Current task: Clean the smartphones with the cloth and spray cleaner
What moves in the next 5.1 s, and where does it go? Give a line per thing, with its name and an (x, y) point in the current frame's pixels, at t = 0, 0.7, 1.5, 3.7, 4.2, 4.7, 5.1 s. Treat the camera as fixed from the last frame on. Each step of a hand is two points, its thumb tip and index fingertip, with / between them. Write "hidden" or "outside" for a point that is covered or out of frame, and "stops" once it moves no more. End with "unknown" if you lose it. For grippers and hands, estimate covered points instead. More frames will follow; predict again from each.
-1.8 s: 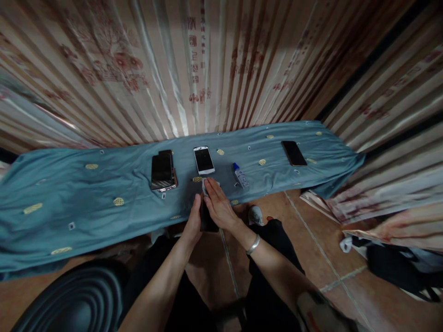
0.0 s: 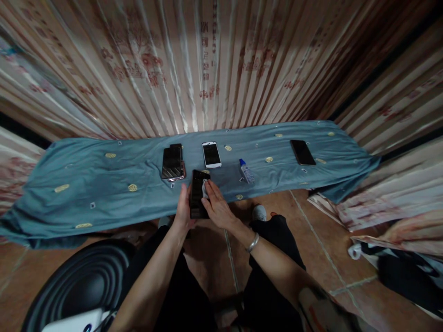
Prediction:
dark blue smartphone: (199, 194) (188, 209) (195, 206) hidden hidden hidden (193, 198)
small grey cleaning cloth: (206, 188) (194, 203) (201, 191) (190, 213) (190, 219) stops
left hand: (185, 182)/(202, 178) (171, 198)/(189, 192) (179, 197)/(194, 189) unknown
right hand: (202, 199)/(204, 180) (191, 214)/(189, 194) (197, 201)/(198, 182) (187, 231)/(186, 205) (185, 241)/(183, 212) (186, 240)/(185, 211) (184, 249)/(183, 216)

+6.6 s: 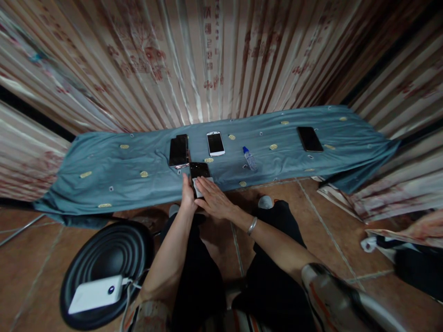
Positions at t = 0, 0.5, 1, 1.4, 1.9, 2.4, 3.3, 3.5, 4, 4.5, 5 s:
small grey cleaning cloth: (199, 187) (198, 181) (198, 173) (201, 168) (204, 165) (204, 175) (208, 173) (208, 176) (209, 176) (202, 181) (200, 173)
right hand: (194, 201)/(193, 181) (201, 188)/(194, 180) (203, 181)/(191, 172) (207, 174)/(196, 165) (209, 173)/(198, 163) (212, 182)/(200, 173) (213, 181)/(203, 171) (215, 184)/(204, 175) (215, 184)/(204, 175) (208, 187)/(195, 181) (207, 178)/(196, 171)

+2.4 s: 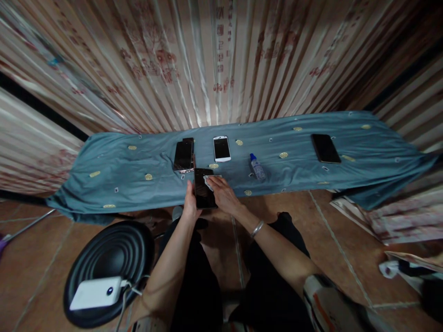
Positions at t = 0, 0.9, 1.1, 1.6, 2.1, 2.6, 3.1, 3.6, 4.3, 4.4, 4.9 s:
dark blue smartphone: (204, 189) (206, 183) stops
small grey cleaning cloth: (208, 182) (212, 179) (212, 183) (213, 183) (205, 188) (203, 180) (205, 172) (211, 176) (207, 195) (207, 196) (213, 190)
right hand: (216, 189)/(204, 179) (217, 188)/(207, 177) (219, 192)/(208, 181) (219, 192)/(208, 182) (211, 195)/(198, 188) (210, 185)/(200, 177) (210, 177)/(199, 168) (217, 182)/(206, 174) (214, 202)/(201, 196) (215, 202)/(201, 197) (219, 196)/(208, 189)

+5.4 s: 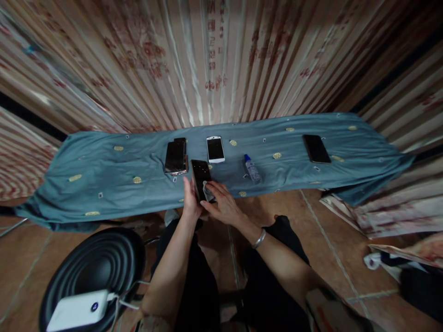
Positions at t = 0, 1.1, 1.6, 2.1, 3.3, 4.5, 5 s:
dark blue smartphone: (203, 181) (214, 175) (209, 179) (198, 185) (200, 186) (203, 188) (208, 183)
small grey cleaning cloth: (207, 189) (224, 188) (222, 199) (216, 206) (202, 191) (208, 176) (213, 179)
translucent grey-green phone case: hidden (213, 174) (209, 179) (198, 185) (200, 186) (203, 188) (208, 183)
left hand: (185, 176)/(201, 169) (192, 176)/(195, 170) (191, 180)/(200, 175) (182, 180)/(202, 172) (188, 179)/(207, 175) (192, 180)/(206, 175) (200, 182)/(208, 177)
right hand: (201, 203)/(202, 185) (219, 186)/(213, 181) (222, 183)/(222, 182) (211, 193)/(210, 191) (207, 199)/(196, 190) (209, 186)/(203, 174) (204, 183)/(205, 176)

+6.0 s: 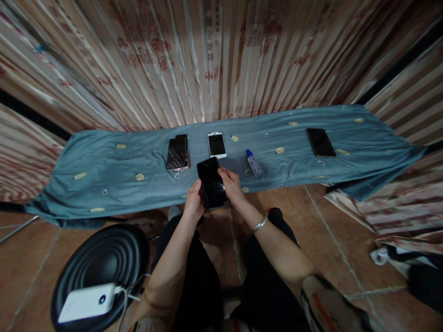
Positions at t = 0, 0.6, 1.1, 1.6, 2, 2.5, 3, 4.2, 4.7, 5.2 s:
dark blue smartphone: (212, 183) (213, 187) (213, 187) (211, 186) (205, 182) (203, 181) (199, 180) (203, 179) (203, 178) (206, 176)
small grey cleaning cloth: hidden (228, 182) (228, 182) (225, 188) (223, 194) (221, 197) (218, 207) (220, 197) (221, 202) (225, 199)
right hand: (218, 168)/(214, 173) (222, 159)/(220, 168) (222, 159)/(221, 168) (220, 160)/(224, 176) (211, 176)/(214, 186) (211, 176)/(211, 187) (212, 189)/(217, 201) (217, 194)/(211, 198) (212, 188)/(214, 195) (218, 183)/(223, 190)

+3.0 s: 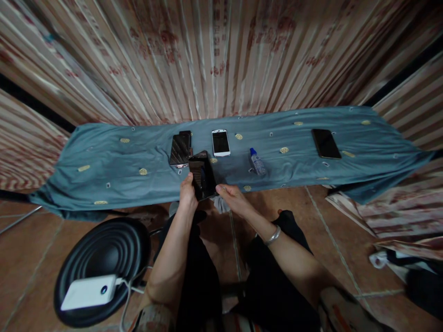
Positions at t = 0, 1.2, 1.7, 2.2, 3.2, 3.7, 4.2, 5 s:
dark blue smartphone: (203, 176) (206, 176) (206, 174) (209, 173) (230, 162) (226, 165) (214, 166) (200, 176)
small grey cleaning cloth: (221, 204) (223, 194) (224, 199) (228, 196) (244, 186) (241, 187) (228, 192) (208, 192)
translucent grey-green phone case: (203, 179) (210, 178) (208, 178) (211, 184) (214, 166) (201, 166) stops
left hand: (192, 171)/(197, 173) (196, 172)/(199, 172) (194, 170)/(198, 171) (196, 170)/(199, 174) (196, 164)/(195, 160) (197, 169)/(194, 161) (205, 172)/(199, 166) (199, 167)/(197, 167)
right hand: (216, 185)/(219, 198) (220, 191)/(214, 195) (215, 185)/(217, 192) (221, 180)/(226, 188) (241, 169)/(240, 175) (237, 170)/(238, 178) (223, 176)/(223, 185) (201, 193)/(199, 185)

